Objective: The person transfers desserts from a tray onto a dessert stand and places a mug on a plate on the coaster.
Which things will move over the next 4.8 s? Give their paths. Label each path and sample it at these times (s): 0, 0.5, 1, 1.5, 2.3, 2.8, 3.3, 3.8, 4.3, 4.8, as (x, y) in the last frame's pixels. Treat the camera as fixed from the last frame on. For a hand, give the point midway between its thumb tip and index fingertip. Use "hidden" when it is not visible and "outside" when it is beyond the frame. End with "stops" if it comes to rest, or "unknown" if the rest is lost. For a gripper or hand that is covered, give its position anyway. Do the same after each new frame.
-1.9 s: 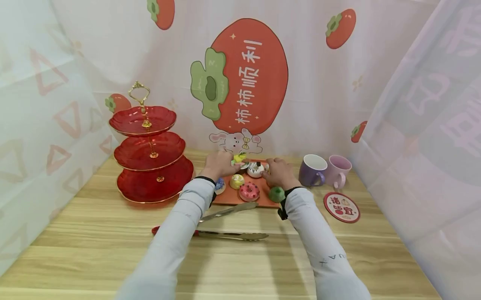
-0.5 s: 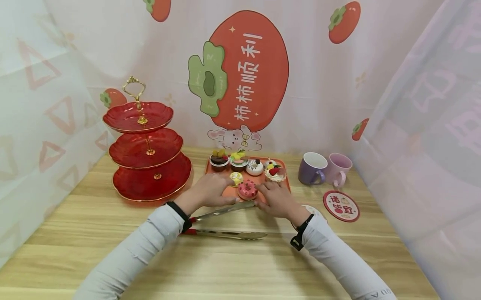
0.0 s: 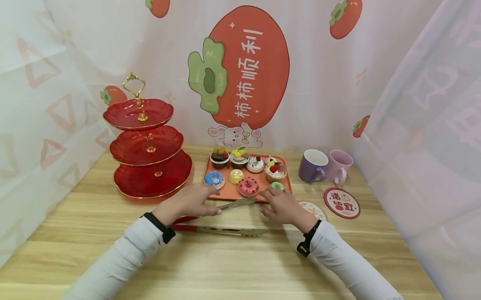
metal tongs with red handles: (212, 228) (212, 228) (212, 228) (212, 228) (210, 220) (209, 219) (208, 217) (209, 224) (209, 214) (206, 207)
left hand: (217, 205) (204, 216) (193, 225) (182, 227) (180, 227) (179, 225) (179, 224) (181, 229) (180, 221) (180, 216)
right hand: (256, 203) (260, 209) (264, 210) (265, 214) (271, 228) (271, 230) (271, 230) (272, 229) (276, 222) (281, 216)

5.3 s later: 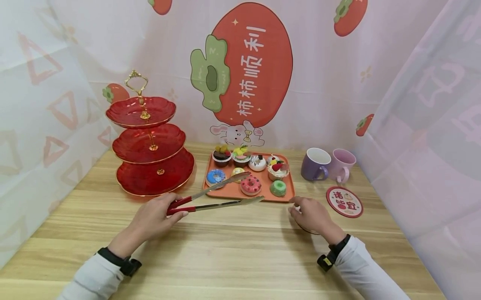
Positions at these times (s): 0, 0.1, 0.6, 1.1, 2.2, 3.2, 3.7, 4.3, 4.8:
metal tongs with red handles: (204, 200) (203, 198) (196, 193) (196, 190) (209, 188) (228, 180) (238, 179) (245, 178) (246, 177)
left hand: (180, 210) (178, 209) (174, 204) (173, 203) (187, 199) (209, 189) (220, 187) (226, 186) (226, 186)
right hand: (287, 207) (288, 203) (291, 190) stops

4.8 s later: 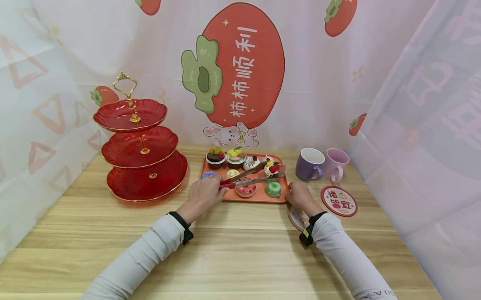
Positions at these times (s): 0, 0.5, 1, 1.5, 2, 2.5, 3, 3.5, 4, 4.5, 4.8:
metal tongs with red handles: (240, 179) (237, 181) (223, 178) (202, 173) (191, 179) (178, 183) (163, 186) (153, 189) (143, 193) (138, 193) (135, 194)
cream cupcake with red berry and fruit: (274, 169) (273, 169) (261, 162) (241, 152) (232, 155) (220, 155) (207, 154) (196, 156) (185, 156) (178, 158) (174, 161)
left hand: (220, 188) (218, 190) (205, 187) (184, 184) (174, 190) (161, 194) (146, 198) (136, 202) (126, 207) (121, 210) (117, 210)

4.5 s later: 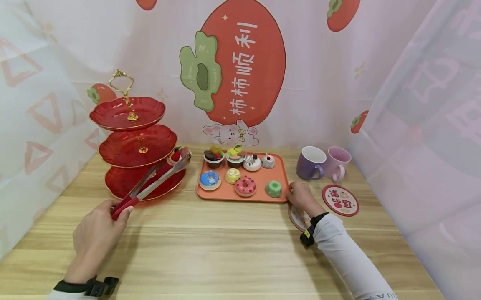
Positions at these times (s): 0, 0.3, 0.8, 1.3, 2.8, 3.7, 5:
metal tongs with red handles: (136, 193) (133, 194) (131, 195) (132, 194) (126, 205) (143, 200) (169, 184)
cream cupcake with red berry and fruit: (177, 157) (172, 160) (168, 163) stops
left hand: (119, 210) (115, 210) (111, 211) (112, 212) (103, 229) (120, 220) (150, 199)

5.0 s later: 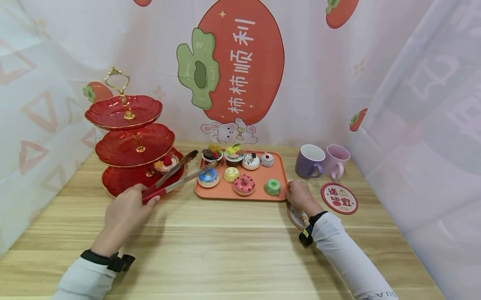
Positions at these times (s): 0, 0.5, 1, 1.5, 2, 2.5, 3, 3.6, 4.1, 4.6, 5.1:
metal tongs with red handles: (167, 183) (174, 179) (177, 177) (178, 175) (178, 175) (173, 176) (165, 180) (154, 187) (137, 197) (119, 207) (104, 214)
chocolate cupcake with orange and yellow topping: (212, 155) (212, 155) (212, 155) (212, 155) (211, 155) (209, 154) (204, 154) (196, 157) (181, 161) (168, 166) (152, 172)
left hand: (147, 198) (155, 193) (158, 189) (159, 187) (160, 187) (156, 187) (147, 192) (135, 202) (116, 213) (98, 224) (81, 229)

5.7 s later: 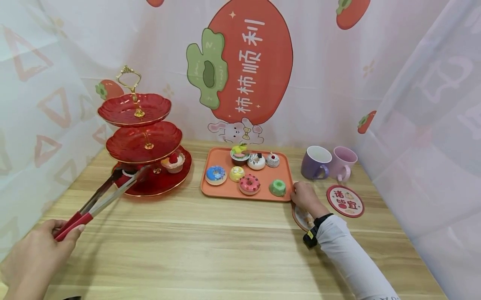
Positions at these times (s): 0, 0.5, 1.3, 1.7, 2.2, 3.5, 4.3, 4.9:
metal tongs with red handles: (92, 211) (94, 207) (97, 206) (95, 206) (90, 213) (97, 226) (126, 211) (150, 202)
left hand: (66, 227) (69, 225) (76, 222) (74, 224) (67, 233) (74, 246) (103, 231) (130, 218)

